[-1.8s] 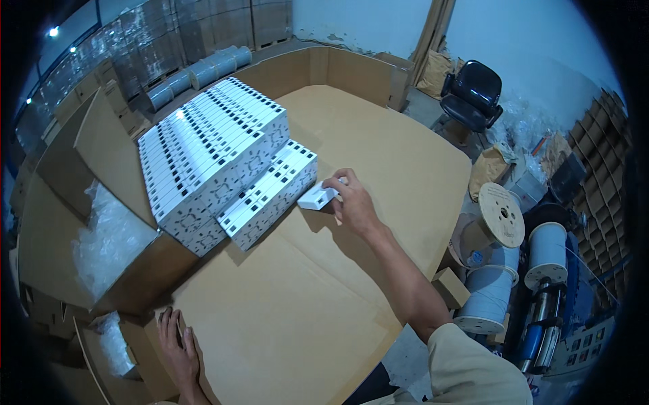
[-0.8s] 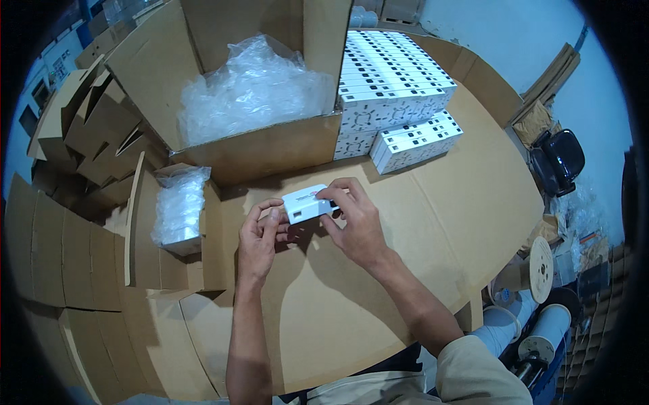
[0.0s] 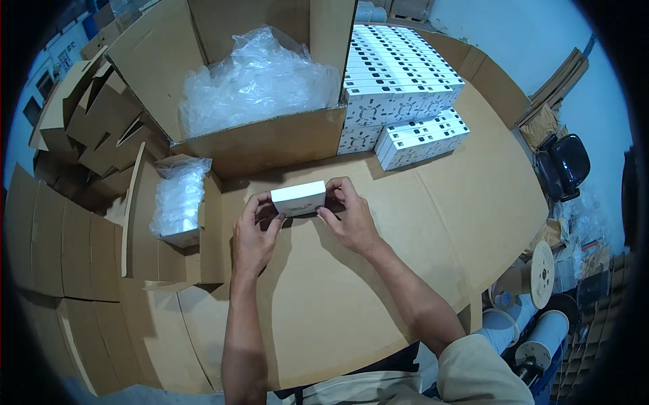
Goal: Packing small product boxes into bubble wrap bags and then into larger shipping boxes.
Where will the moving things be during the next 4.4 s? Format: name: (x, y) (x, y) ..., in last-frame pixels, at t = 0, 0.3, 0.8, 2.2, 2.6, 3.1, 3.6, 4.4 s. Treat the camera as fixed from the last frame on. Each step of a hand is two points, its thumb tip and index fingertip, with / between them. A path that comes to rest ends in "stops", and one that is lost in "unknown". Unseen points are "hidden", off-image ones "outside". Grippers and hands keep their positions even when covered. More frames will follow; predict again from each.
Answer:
clear plastic bag: hidden hidden hidden (230, 121) (304, 245) (295, 249) (317, 246) (299, 231)
left hand: (279, 218)/(272, 197) (281, 220)/(265, 186) (244, 97)/(237, 80) (250, 98)/(233, 97) (304, 244)/(293, 239) (251, 227)/(268, 233) (310, 247)/(301, 237) (274, 236)/(285, 242)
right hand: (322, 209)/(328, 190) (330, 211)/(331, 181) (340, 230)/(336, 209) (341, 231)/(341, 210) (324, 242)/(325, 225) (321, 241)/(328, 244) (339, 218)/(334, 224) (320, 256)/(322, 252)

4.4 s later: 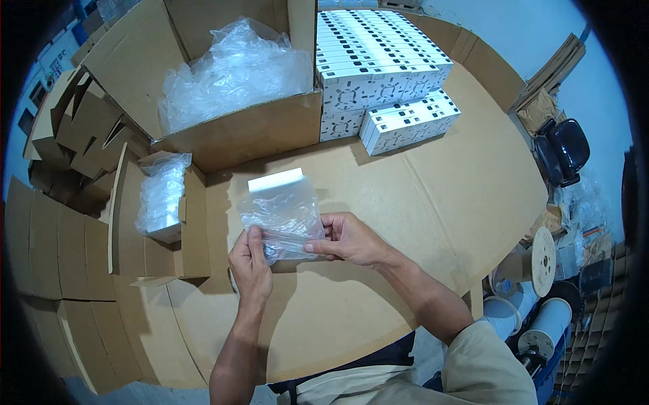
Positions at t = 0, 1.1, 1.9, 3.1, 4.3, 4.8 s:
clear plastic bag: (282, 222) (286, 246) (295, 246) (294, 249) (295, 249) (303, 251)
left hand: (257, 227)/(269, 234) (247, 222)/(255, 233) (273, 228)/(275, 232) (252, 228)/(267, 234) (255, 226)/(269, 234) (261, 229)/(273, 231)
right hand: (303, 247)/(306, 243) (305, 269)/(317, 263) (321, 212)/(324, 220) (322, 208)/(304, 223) (309, 216)/(306, 219) (319, 206)/(309, 208)

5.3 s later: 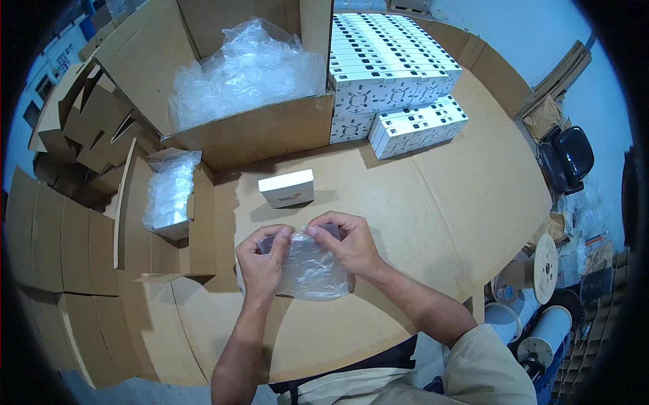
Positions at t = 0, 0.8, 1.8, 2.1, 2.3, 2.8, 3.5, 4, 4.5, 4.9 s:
small white product box: (287, 189) (287, 189) (287, 189) (287, 189) (287, 189) (287, 189) (287, 189) (289, 192) (308, 174) (316, 159)
clear plastic bag: (309, 266) (302, 253) (309, 254) (304, 256) (304, 257) (298, 255) (293, 238) stops
left hand: (288, 229)/(289, 231) (254, 229)/(277, 240) (314, 253)/(296, 230) (306, 251)/(291, 231) (305, 252)/(292, 234) (306, 257)/(293, 237) (303, 251)/(286, 237) (299, 249)/(282, 233) stops
right hand: (310, 232)/(307, 230) (320, 216)/(319, 228) (322, 227)/(324, 219) (324, 235)/(326, 227) (328, 242)/(328, 235) (310, 247)/(303, 233) (331, 193)/(324, 177) (315, 197)/(307, 175) (331, 183)/(330, 163) (341, 179)/(351, 168)

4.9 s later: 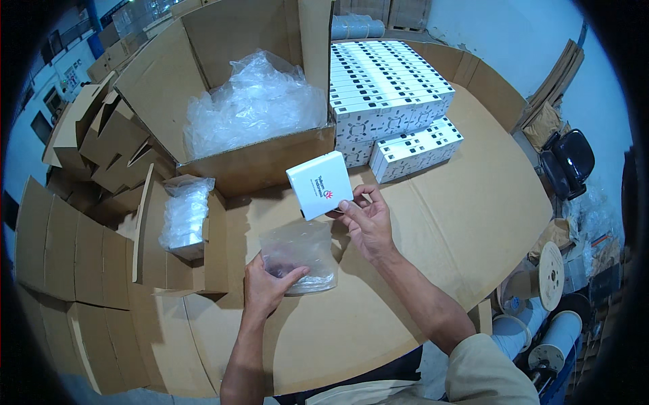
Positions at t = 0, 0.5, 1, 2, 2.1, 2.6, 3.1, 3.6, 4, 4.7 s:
small white product box: (320, 185) (304, 208) (303, 222) (304, 231) (303, 234) (290, 241) (290, 241) (292, 239) (296, 240) (298, 243)
clear plastic bag: (299, 258) (299, 262) (303, 265) (306, 267) (305, 267) (298, 264) (297, 257) (294, 248) (295, 240) (295, 238)
left hand: (307, 270)/(290, 254) (307, 269)/(291, 255) (308, 270)/(293, 256) (291, 253)/(288, 247) (288, 253)/(288, 247) (277, 244)/(277, 240) (258, 237)/(265, 225) (255, 236)/(253, 226) (257, 240)/(251, 235) (267, 241)/(244, 217)
right hand: (344, 204)/(354, 192) (334, 219)/(342, 204) (329, 222)/(337, 207) (326, 225)/(330, 210) (326, 227)/(328, 213) (313, 235)/(313, 222) (315, 227)/(313, 222) (320, 221)/(317, 217) (325, 221)/(322, 215) (313, 233)/(314, 202)

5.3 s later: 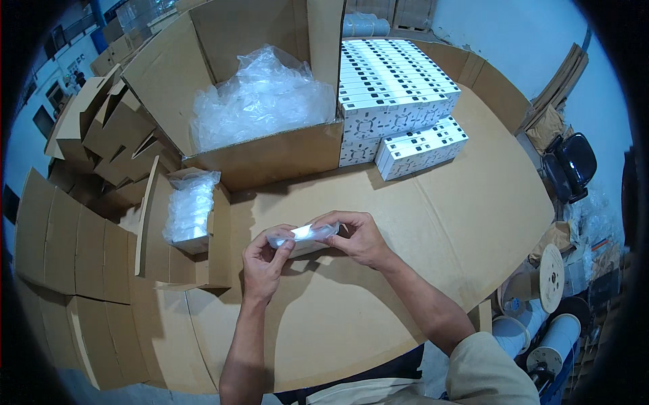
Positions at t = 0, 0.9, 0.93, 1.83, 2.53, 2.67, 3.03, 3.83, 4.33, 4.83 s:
small white product box: (305, 240) (305, 236) (306, 235) (306, 239) (310, 234) (312, 236) (305, 238) (290, 228) (199, 221) (182, 237)
clear plastic bag: (304, 238) (303, 232) (304, 231) (304, 235) (309, 232) (311, 234) (305, 236) (287, 227) (197, 217) (180, 234)
left hand: (292, 242)/(292, 235) (278, 227)/(272, 234) (278, 227)/(271, 233) (279, 228)/(269, 227) (309, 248)/(306, 245) (306, 245)/(303, 240) (302, 240)/(290, 227) (292, 283)/(260, 257) (294, 320)/(273, 295) (292, 320)/(273, 297)
right hand: (319, 239)/(313, 229) (324, 218)/(330, 217) (325, 217)/(329, 214) (319, 238)/(312, 221) (320, 238)/(314, 222) (319, 238)/(314, 223) (319, 237)/(313, 220) (316, 230)/(311, 219) (235, 227)/(233, 211) (223, 238)/(206, 223)

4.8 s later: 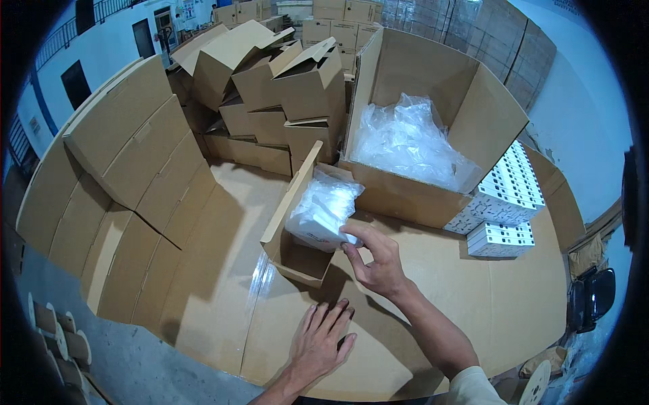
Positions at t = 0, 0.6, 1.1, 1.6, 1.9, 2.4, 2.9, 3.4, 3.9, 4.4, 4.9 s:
small white product box: (319, 227) (308, 233) (309, 238) stops
clear plastic bag: (318, 224) (308, 230) (309, 235) stops
small white product box: (493, 247) (493, 247) (493, 247) (493, 247) (493, 247) (497, 247) (489, 258) (471, 256) (414, 251) stops
left hand: (354, 337)/(350, 311) (353, 338)/(350, 310) (354, 337)/(350, 312) (357, 317)/(365, 291) (382, 265)/(387, 245) (380, 260)/(386, 240) (382, 261)/(388, 241) (391, 258)/(394, 246) (385, 243)/(388, 238) (385, 252)/(387, 231) (385, 257)/(383, 231)
right hand: (347, 244)/(345, 226) (323, 246)/(319, 236) (328, 251)/(330, 236) (400, 296)/(404, 262) (459, 268)/(470, 248) (482, 263)/(491, 244) (482, 277)/(486, 260) (462, 267)/(466, 255) (410, 264)/(413, 251) (415, 260)/(427, 253) (413, 263)/(426, 253)

